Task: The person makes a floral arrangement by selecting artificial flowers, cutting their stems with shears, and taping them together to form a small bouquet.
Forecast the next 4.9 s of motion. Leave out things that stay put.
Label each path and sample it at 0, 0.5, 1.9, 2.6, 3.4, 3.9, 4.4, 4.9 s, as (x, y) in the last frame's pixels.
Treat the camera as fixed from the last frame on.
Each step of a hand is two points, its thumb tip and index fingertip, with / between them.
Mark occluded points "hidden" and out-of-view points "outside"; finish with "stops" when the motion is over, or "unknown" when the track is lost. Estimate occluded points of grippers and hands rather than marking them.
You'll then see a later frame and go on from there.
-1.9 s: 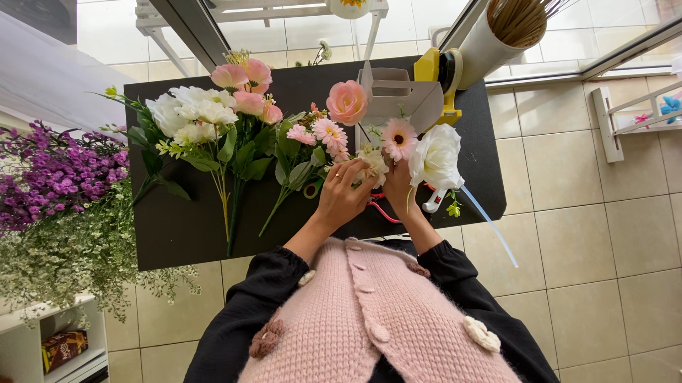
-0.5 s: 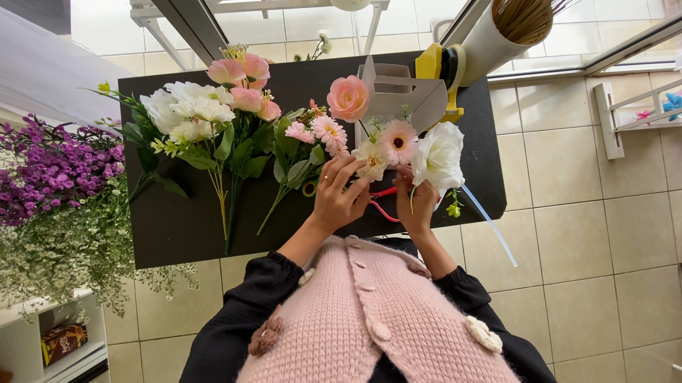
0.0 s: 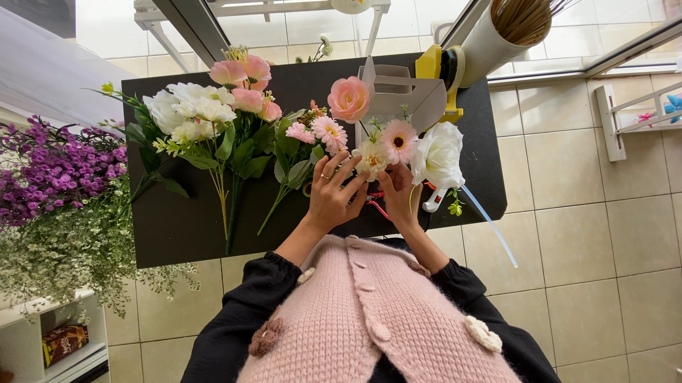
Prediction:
pink gerbera bunch: (303, 152) (303, 152) (295, 154) (225, 139) (292, 160) (257, 148) (153, 182) (193, 165)
left hand: (367, 182)/(371, 174) (361, 183)/(363, 176) (275, 187)/(271, 177) (229, 191)/(239, 182) (272, 206)/(268, 194) (240, 208)/(237, 195) (220, 217)/(211, 230) (225, 206)/(222, 200)
right hand: (378, 168)/(379, 169) (393, 168)/(388, 174) (320, 201)/(314, 196) (299, 195)/(298, 188) (305, 196)/(295, 183) (297, 197)/(296, 173) (299, 198)/(292, 163) (298, 199)/(292, 165)

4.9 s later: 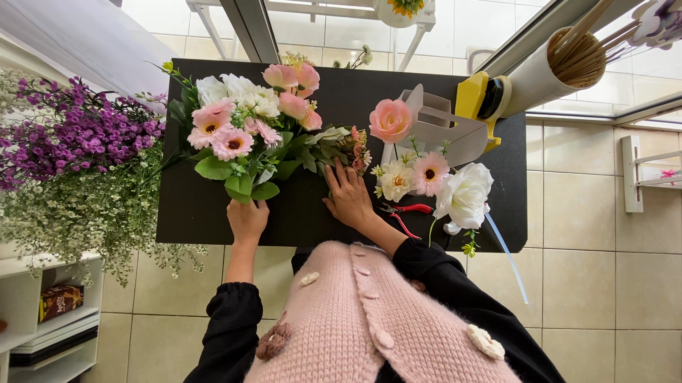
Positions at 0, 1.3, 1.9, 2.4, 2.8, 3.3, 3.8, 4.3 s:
pink gerbera bunch: (232, 151) (100, 135) (222, 148) (196, 148) (200, 149) (207, 145) (253, 146) (289, 178)
cream-white flower bunch: (252, 112) (155, 72) (257, 106) (235, 95) (237, 92) (245, 85) (274, 105) (273, 129)
pink rose bunch: (290, 106) (233, 59) (293, 105) (286, 93) (286, 85) (287, 79) (299, 93) (295, 98)
dusty pink and cream daisy bunch: (334, 149) (334, 149) (334, 149) (333, 138) (333, 133) (346, 100) hidden (435, 169)
left hand: (253, 195)/(252, 188) (216, 178)/(222, 199) (237, 187)/(237, 198) (246, 178)/(238, 189) (249, 178)/(237, 172) (250, 178)/(236, 167) (261, 187)/(242, 167) (262, 197)/(249, 166)
right hand: (324, 200)/(326, 166) (327, 199)/(327, 165) (325, 187)/(326, 162) (333, 163)/(340, 134) (345, 159)/(341, 136) (344, 166)/(331, 149) (396, 192)/(388, 169) (452, 202)/(435, 190)

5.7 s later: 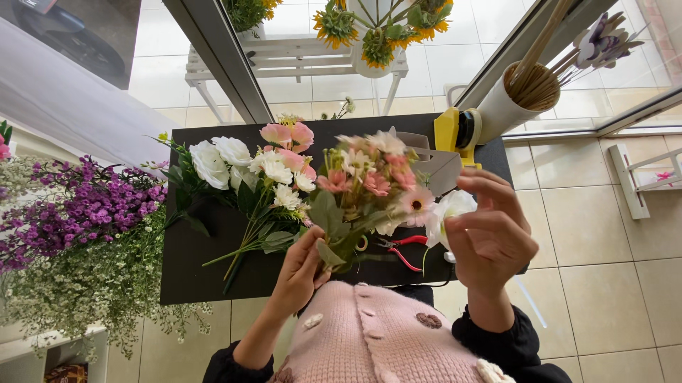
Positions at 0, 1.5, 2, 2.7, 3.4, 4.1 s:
dusty pink and cream daisy bunch: (357, 191) (334, 175) (321, 176) (302, 179) (306, 170) (312, 169)
left hand: (317, 243)/(331, 243) (343, 222)/(344, 214) (349, 230)/(346, 224) (349, 226)/(340, 223) (336, 218)/(340, 237) (338, 223)/(343, 246)
right hand: (450, 214)/(447, 222) (350, 225)/(355, 215) (364, 224)/(372, 221) (341, 228)/(358, 230) (352, 226)/(366, 234) (346, 227)/(362, 225)

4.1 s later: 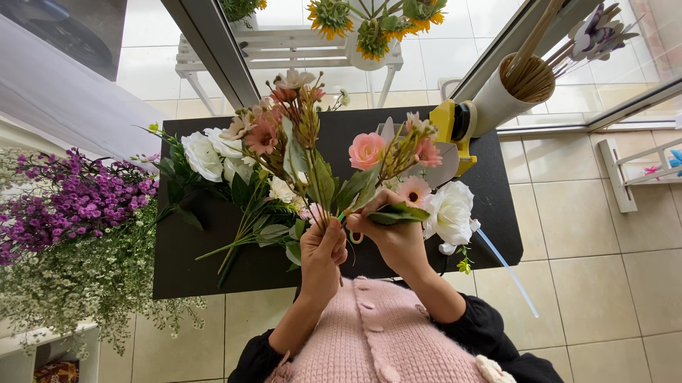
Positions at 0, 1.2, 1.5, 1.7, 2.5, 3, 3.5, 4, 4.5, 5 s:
dusty pink and cream daisy bunch: (309, 162) (279, 182) (279, 183) (283, 180) (302, 164) (302, 170) (301, 168) (299, 168) (309, 164) (301, 164)
left hand: (335, 216)/(340, 240) (324, 245)/(325, 232) (325, 253)/(324, 233) (331, 239)/(328, 236) (333, 243)/(321, 236) (334, 239)/(321, 238) (337, 240)/(322, 237) (339, 238)/(326, 234) (328, 235)/(325, 234) (329, 236)/(328, 233)
right hand: (344, 220)/(360, 219) (325, 246)/(332, 258) (336, 250)/(338, 258) (338, 246)/(339, 247) (360, 247)/(359, 222) (341, 238)/(341, 234) (334, 237)/(336, 237) stops

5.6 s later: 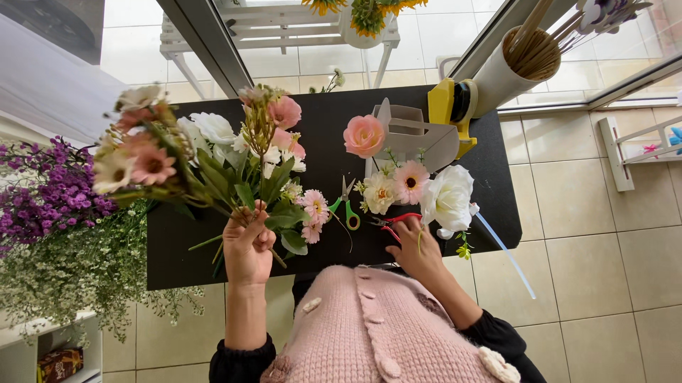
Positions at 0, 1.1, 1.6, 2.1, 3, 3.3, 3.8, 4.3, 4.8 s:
dusty pink and cream daisy bunch: (192, 160) (234, 159) (230, 163) (256, 155) (278, 163) (284, 166) (308, 163) (307, 162) (274, 163)
red-handled cutting pliers: (394, 223) (384, 225) (379, 236) (366, 258) (329, 228) (325, 231) (329, 231) (328, 225) (316, 238)
left hand: (263, 214)/(257, 213) (275, 221)/(271, 224) (276, 226)/(266, 224) (280, 223)/(272, 220) (296, 238)/(291, 232) (303, 243)/(297, 231) (313, 245)/(315, 232) (315, 236)/(311, 229) (300, 242)/(295, 234)
right hand: (388, 250)/(395, 230) (383, 236)/(391, 235) (379, 245)/(382, 245) (380, 273)/(389, 272) (332, 246)/(345, 245) (332, 246)/(343, 243) (349, 244)/(340, 212) (332, 232)/(338, 224) (312, 253)/(325, 245)

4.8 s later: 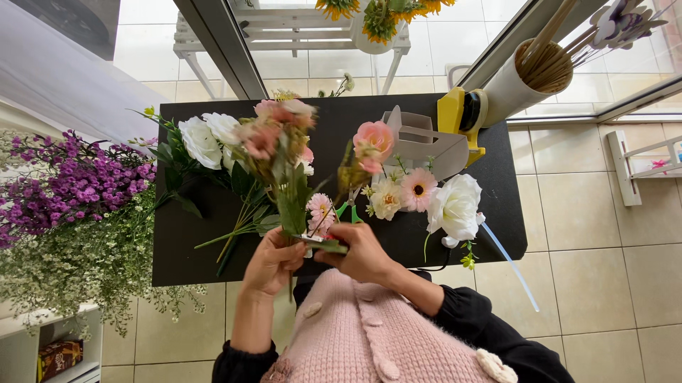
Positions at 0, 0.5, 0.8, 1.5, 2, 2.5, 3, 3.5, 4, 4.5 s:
dusty pink and cream daisy bunch: (285, 165) (282, 161) (283, 161) (264, 160) (259, 160) (238, 151) (241, 146) (232, 151) (223, 157) (230, 145)
red-handled cutting pliers: (325, 243) (327, 248) (334, 254) (388, 240) (387, 236) (385, 230) stops
green-handled scissors: (350, 207) (350, 207) (350, 207) (350, 207) (350, 207) (350, 207) (344, 209) (340, 210) (336, 210) (338, 249)
left hand: (307, 245)/(302, 236) (298, 239)/(296, 230) (300, 241)/(297, 231) (292, 227)/(297, 222) (287, 226)/(294, 221) (269, 224)/(275, 218) (272, 219)/(278, 215) (264, 226)/(270, 221) (269, 237)/(269, 220) (266, 222)/(267, 208)
right hand: (318, 256)/(332, 249) (327, 258)/(312, 242) (330, 275)/(332, 245) (391, 233)/(398, 235) (388, 226)/(395, 223) (306, 229)/(326, 200) (306, 218)/(332, 210) (351, 215)/(346, 206) (337, 228)/(349, 214) (325, 286)/(335, 244)

